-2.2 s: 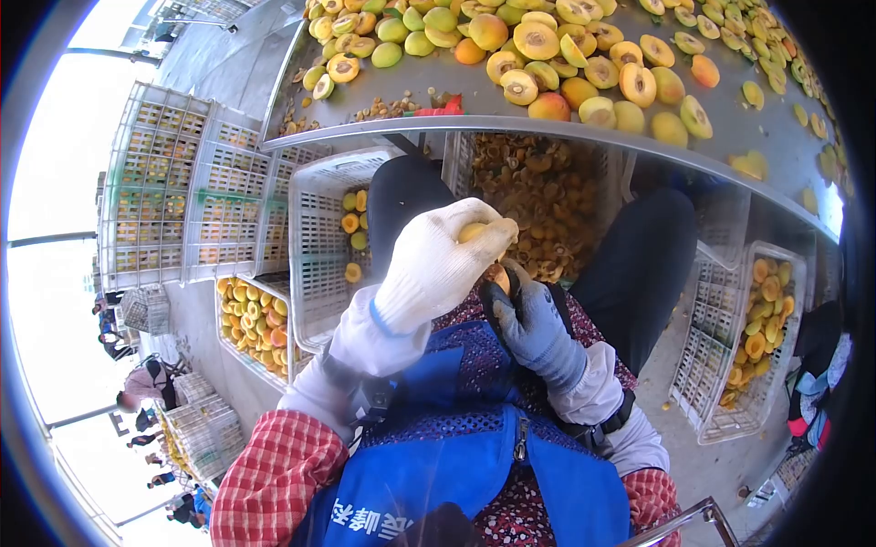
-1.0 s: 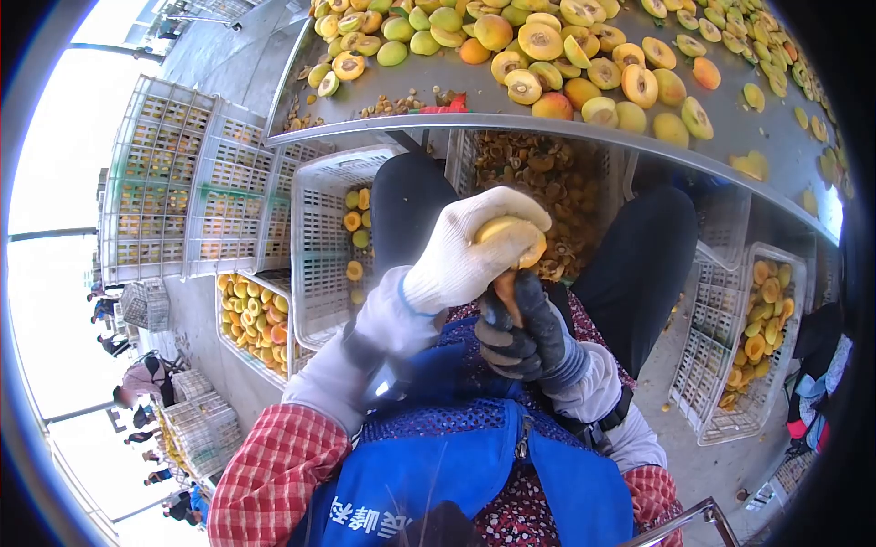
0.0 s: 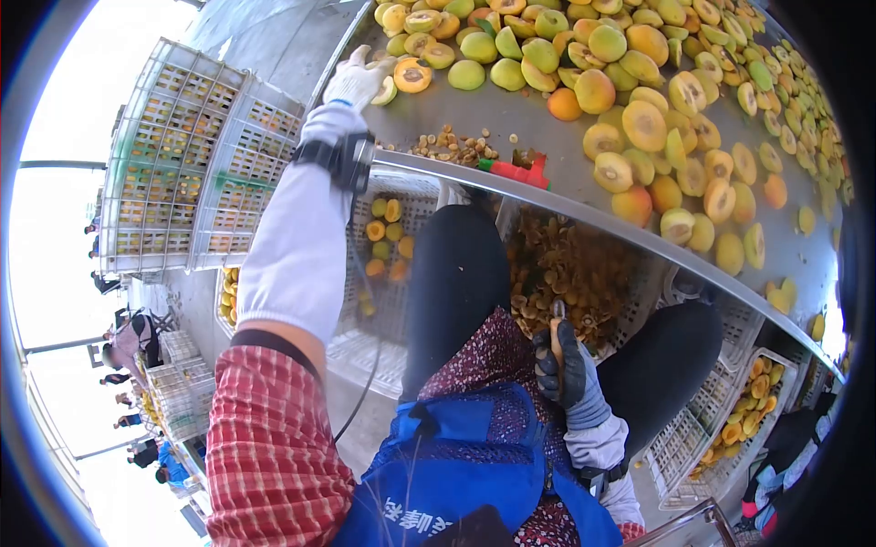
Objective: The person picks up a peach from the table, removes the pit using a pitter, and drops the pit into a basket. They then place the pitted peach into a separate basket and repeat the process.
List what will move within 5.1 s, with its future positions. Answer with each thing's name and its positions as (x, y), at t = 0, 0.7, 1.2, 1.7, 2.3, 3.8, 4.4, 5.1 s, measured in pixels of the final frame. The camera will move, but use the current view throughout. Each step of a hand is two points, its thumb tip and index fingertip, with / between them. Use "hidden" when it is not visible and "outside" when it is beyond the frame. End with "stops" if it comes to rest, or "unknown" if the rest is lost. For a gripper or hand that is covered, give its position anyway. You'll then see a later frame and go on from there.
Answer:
wooden-handled pitting knife: (557, 335) (569, 333) (609, 341) (572, 371) (572, 390) hidden (633, 215) (633, 215)
red and green pitter: (517, 171) (517, 171) (517, 171) (517, 171) (517, 171) (534, 181) (557, 359) (560, 400)
yellow peach half: (412, 75) (544, 149) (571, 248) (572, 359) (585, 397) (465, 267) (522, 327) (547, 382)
left hand: (394, 61)/(369, 51) (544, 175)/(548, 129) (577, 232)/(563, 220) (576, 348)/(593, 330) (592, 405)/(610, 387) (438, 236)/(469, 242) (537, 337)/(548, 302) (540, 376)/(565, 361)
right hand: (567, 321)/(540, 342) (577, 318)/(553, 326) (623, 376)/(592, 355) (567, 407)/(586, 378) (560, 432)/(581, 394) (540, 196)/(543, 169) (552, 371)/(550, 345) (549, 418)/(566, 405)

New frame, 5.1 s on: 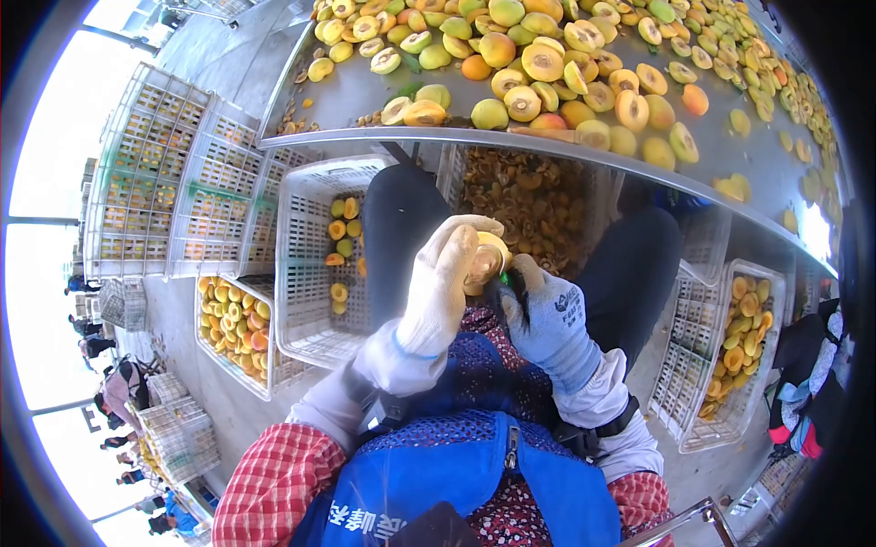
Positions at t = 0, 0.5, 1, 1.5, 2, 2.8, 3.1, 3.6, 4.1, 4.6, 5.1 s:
red and green pitter: (505, 280) (517, 288) (534, 316) (537, 279) (518, 267) (540, 241) (535, 266) (548, 300) (509, 273) (516, 257) (572, 223)
yellow peach half: (485, 260) (499, 265) (525, 257) (435, 228) hidden hidden hidden hidden hidden hidden hidden
orange-yellow peach half: (424, 115) (424, 115) (424, 115) (424, 115) (434, 107) (508, 218) (514, 236) (530, 242) (374, 195) hidden hidden
pale yellow-green peach half: (397, 111) (397, 111) (397, 111) (397, 111) (397, 111) (397, 111) (397, 111) (397, 111) (397, 111) (431, 109) (520, 213)
left hand: (460, 225)/(491, 228) (488, 225)/(510, 235) (529, 231)/(544, 235) (422, 204)/(438, 206) (440, 109)/(426, 82) (506, 179)/(518, 181) (514, 203)/(530, 210) (538, 218)/(548, 218) (375, 167)/(375, 172) (443, 107)/(435, 97) (541, 220)/(542, 186)
right hand: (494, 291)/(507, 274) (507, 297)/(509, 279) (536, 278)/(523, 339) (549, 255)/(526, 263) (516, 250)/(497, 263) (525, 256)/(537, 245) (515, 283)/(524, 265) (545, 271)/(532, 303) (512, 254)/(502, 274) (522, 236)/(499, 259) (556, 225)/(538, 218)

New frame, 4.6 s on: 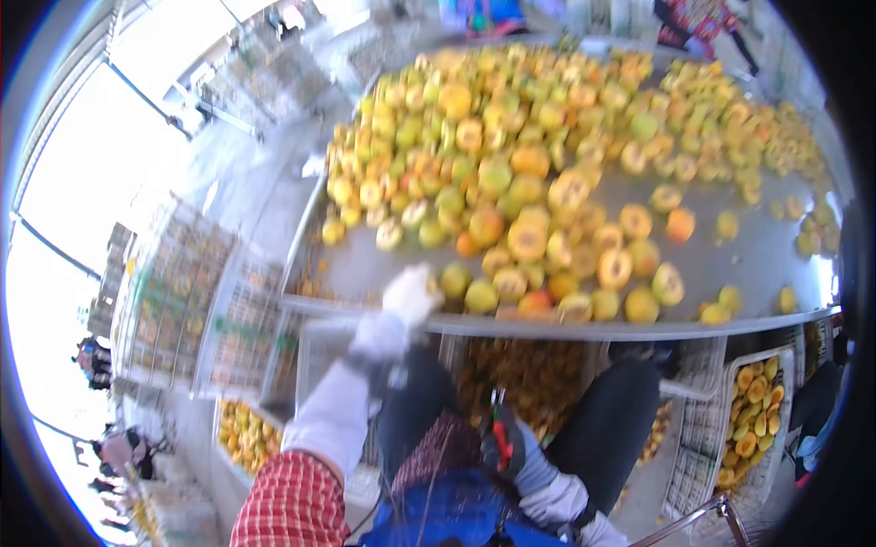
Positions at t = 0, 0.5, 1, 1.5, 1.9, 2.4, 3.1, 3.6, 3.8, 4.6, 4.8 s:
red and green pitter: (500, 431) (532, 414) (497, 453) (500, 475) (498, 444) (506, 426) (512, 434) (510, 474) (516, 459) (495, 432) (506, 424)
pale yellow-green peach half: (430, 289) (499, 401) (482, 430) (490, 428) (394, 382) hidden hidden hidden hidden hidden hidden
green-skinned peach half: (454, 282) (454, 282) (454, 282) (454, 282) (454, 282) (466, 276) (503, 414) (510, 426) (513, 426) hidden hidden
left hand: (438, 294)/(431, 283) (509, 418)/(513, 386) (477, 417)/(498, 421) (490, 421)/(501, 418) (400, 377)/(402, 367) (462, 292)/(466, 266) (493, 402)/(506, 385) (504, 419)/(516, 402) (504, 410)/(526, 401) (440, 315)/(435, 306) (501, 302)/(486, 278)
right hand: (507, 410)/(488, 429) (524, 417)/(511, 410) (491, 463)/(496, 449) (499, 452)/(492, 481) (504, 422)/(493, 435) (514, 402)/(495, 419) (507, 444)/(509, 430) (516, 448)/(494, 474) (520, 434)/(516, 469) (505, 407)/(484, 424) (512, 403)/(494, 419)

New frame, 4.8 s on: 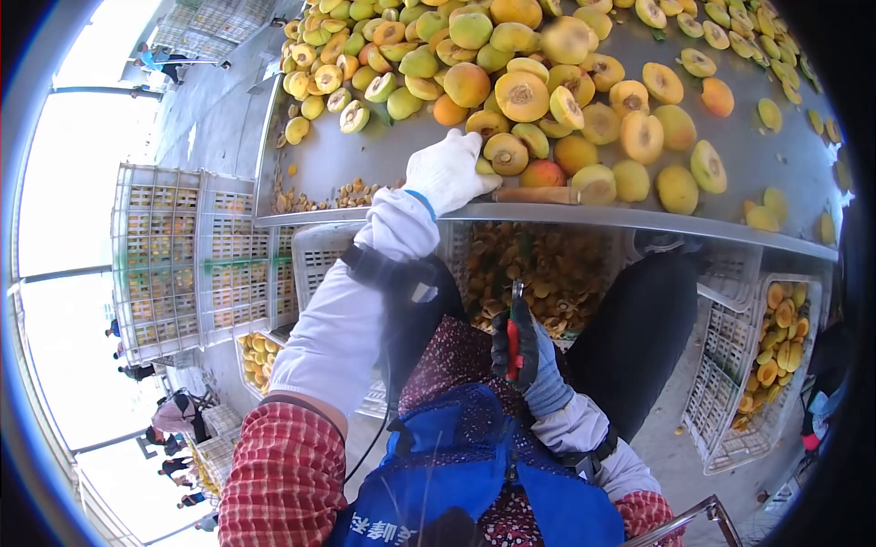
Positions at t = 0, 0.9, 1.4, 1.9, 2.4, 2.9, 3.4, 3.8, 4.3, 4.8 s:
red and green pitter: (515, 335) (522, 371) (527, 376) (523, 380) (522, 374) (517, 381) (510, 415) (512, 388) (509, 357) (528, 335)
yellow-green peach half: (485, 170) (505, 346) (519, 348) (512, 362) (519, 353) (511, 345) (517, 353) (508, 338) (331, 266) hidden
yellow peach half: (505, 153) (505, 153) (505, 153) (505, 153) (505, 153) (505, 153) (505, 153) (505, 153) (505, 153) (491, 165)
left hand: (495, 180)/(473, 150) (500, 339)/(522, 317) (512, 337)/(537, 322) (514, 350)/(532, 330) (515, 348)/(535, 326) (517, 337)/(532, 322) (518, 336)/(533, 343) (502, 314)/(523, 325) (344, 256)/(344, 249) (500, 161)/(480, 139)
right hand: (520, 309)/(500, 328) (511, 389)/(517, 341) (512, 390)/(519, 355) (506, 394)/(518, 361) (506, 387)/(504, 358) (506, 384)/(501, 362) (517, 388)/(492, 412) (520, 361)/(518, 404) (517, 324)/(498, 348) (536, 310)/(517, 324)

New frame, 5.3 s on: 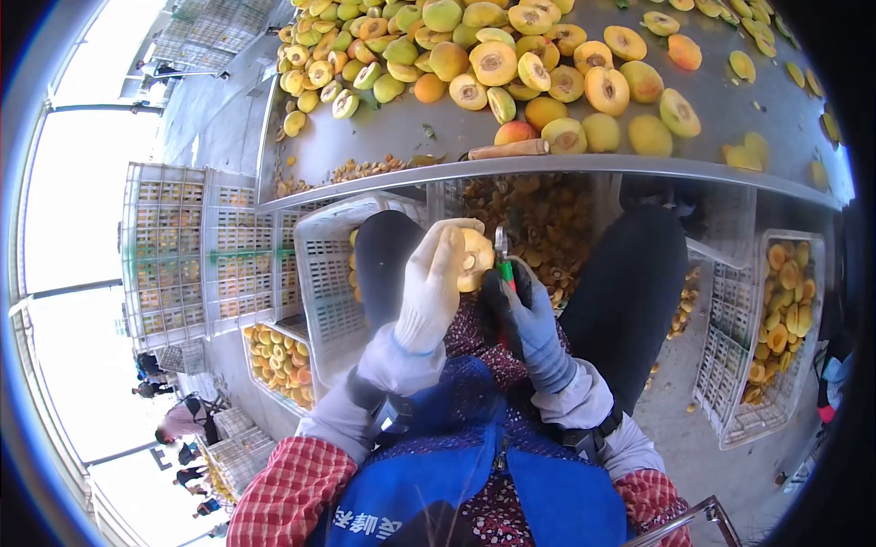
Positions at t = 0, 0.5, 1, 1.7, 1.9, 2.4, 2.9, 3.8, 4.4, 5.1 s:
red and green pitter: (506, 272) (487, 331) (485, 345) (489, 321) (490, 319) (510, 287) (518, 287) (523, 288) (498, 299) (478, 350)
yellow peach half: (471, 258) (476, 284) (469, 279) (450, 278) (347, 257) hidden hidden hidden hidden hidden
orange-yellow peach half: hidden hidden hidden hidden hidden hidden hidden (490, 293) (441, 270) (447, 288)
large yellow peach half: (493, 63) (493, 63) (493, 63) (493, 63) (493, 63) (493, 63) (442, 145) stops
left hand: (454, 231)/(478, 232) (464, 257)/(485, 266) (472, 260)/(484, 258) (437, 247)/(460, 259) (334, 238)/(346, 238) (524, 26)/outside (452, 104)/(444, 82) (491, 304)/(516, 265) (412, 244)/(449, 233) (464, 291)/(460, 267)
right hand: (488, 284)/(485, 268) (476, 331)/(468, 318) (487, 304)/(471, 348) (494, 297)/(487, 336) (495, 288)/(480, 310) (517, 254)/(496, 279) (524, 255)/(502, 280) (521, 265)/(502, 262) (491, 311)/(493, 289) (473, 321)/(459, 348)

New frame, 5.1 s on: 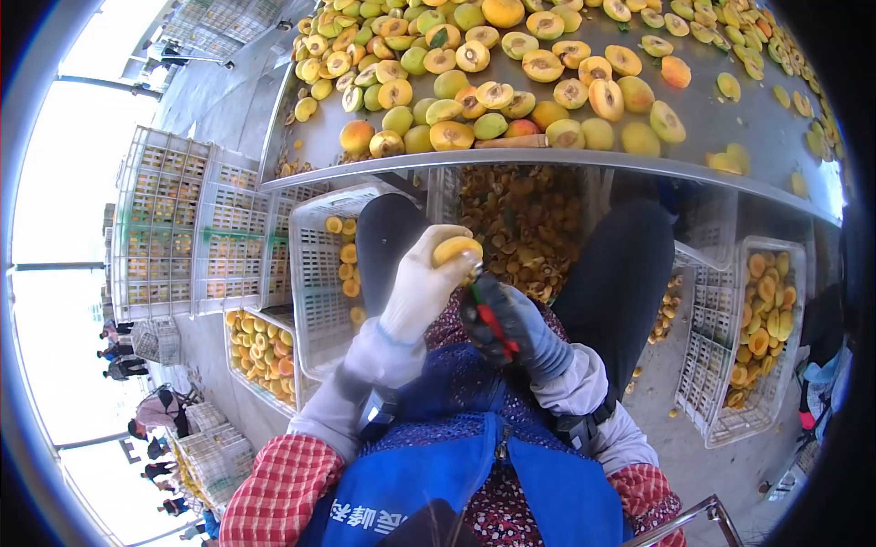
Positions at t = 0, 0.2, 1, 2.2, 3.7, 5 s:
red and green pitter: (486, 313) (500, 273) (486, 322) (494, 271) (482, 285) (476, 269)
small yellow peach half: (387, 145) (387, 145) (387, 145) (387, 135) (472, 257) (320, 228)
left hand: (474, 256)/(469, 237) (446, 239)/(464, 235) (473, 245)/(483, 237) (396, 138)/(382, 133) (458, 224)/(477, 237) (332, 192)/(315, 187)
right hand: (482, 283)/(467, 311) (490, 280)/(486, 275) (492, 289)/(464, 324) (500, 241)/(479, 267) (473, 296)/(472, 271) (482, 243)/(463, 273)

